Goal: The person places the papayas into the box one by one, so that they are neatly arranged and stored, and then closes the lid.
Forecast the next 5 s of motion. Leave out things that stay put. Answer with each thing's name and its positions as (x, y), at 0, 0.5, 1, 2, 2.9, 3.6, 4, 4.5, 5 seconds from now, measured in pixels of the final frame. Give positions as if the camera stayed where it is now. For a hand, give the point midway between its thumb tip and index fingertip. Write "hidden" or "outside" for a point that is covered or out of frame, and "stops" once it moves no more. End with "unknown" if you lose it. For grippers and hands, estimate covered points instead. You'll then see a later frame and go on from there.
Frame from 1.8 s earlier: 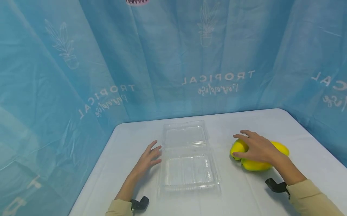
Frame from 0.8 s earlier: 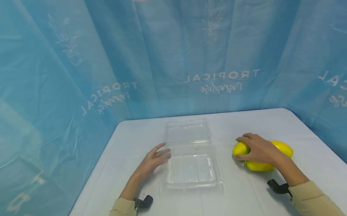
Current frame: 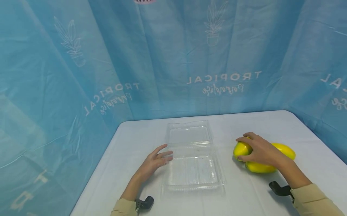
yellow-green papaya: (243, 150) (240, 148) (233, 146) (221, 146) (212, 150) (205, 153) (202, 155) (199, 158) (194, 160)
right hand: (232, 149) (229, 147) (223, 147) (212, 148) (203, 152) (196, 154) (193, 157) (190, 160) (186, 163)

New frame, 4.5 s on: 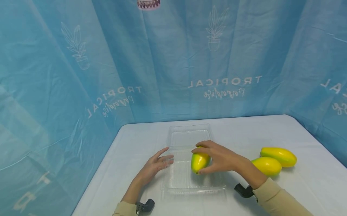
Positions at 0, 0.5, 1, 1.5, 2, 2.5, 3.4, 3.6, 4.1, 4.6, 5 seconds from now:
yellow-green papaya: (200, 160) (196, 162) (189, 165) (185, 168) (181, 171) (178, 172) stops
right hand: (192, 162) (187, 165) (181, 168) (177, 171) (173, 174) (170, 174) (176, 168) (179, 166) (184, 164) (190, 162) (194, 159)

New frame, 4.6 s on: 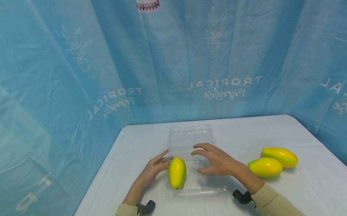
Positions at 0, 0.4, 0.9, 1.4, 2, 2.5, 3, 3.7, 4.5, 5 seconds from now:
yellow-green papaya: (265, 167) (265, 167) (265, 167) (265, 167) (265, 167) (265, 167) (265, 167) (265, 167) (252, 165) (247, 164)
right hand: (191, 162) (194, 160) (200, 158) (206, 155) (213, 155) (220, 155) (230, 158) (242, 166) (245, 165) (242, 163)

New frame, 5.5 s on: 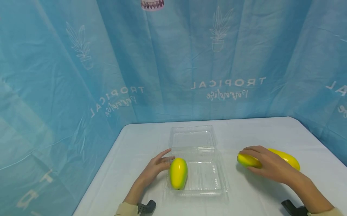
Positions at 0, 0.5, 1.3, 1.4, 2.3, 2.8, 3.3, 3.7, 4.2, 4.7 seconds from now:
yellow-green papaya: (252, 160) (246, 157) (240, 156) (238, 156) (232, 154) (227, 153) (224, 152) (220, 153) (213, 154) (208, 156)
right hand: (239, 161) (233, 158) (227, 156) (226, 156) (221, 154) (216, 153) (212, 153) (209, 153) (202, 154) (196, 158)

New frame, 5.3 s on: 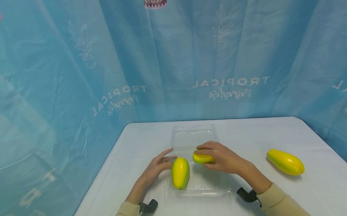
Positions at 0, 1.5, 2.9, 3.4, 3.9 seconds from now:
right hand: (195, 159) (194, 166) (208, 157) (218, 153) (227, 153)

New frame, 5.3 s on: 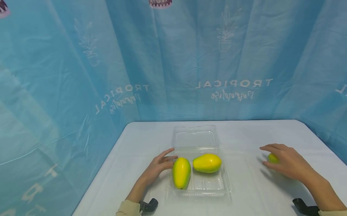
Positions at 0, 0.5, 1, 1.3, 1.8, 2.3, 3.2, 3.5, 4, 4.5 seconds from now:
yellow-green papaya: (282, 162) (282, 162) (283, 161) (282, 161) (280, 160) (276, 162) (261, 160) (260, 158) (255, 155) (249, 156)
right hand: (256, 155) (261, 158) (267, 158) (267, 158) (265, 157) (260, 157) (246, 156) (244, 155) (239, 154) (234, 156)

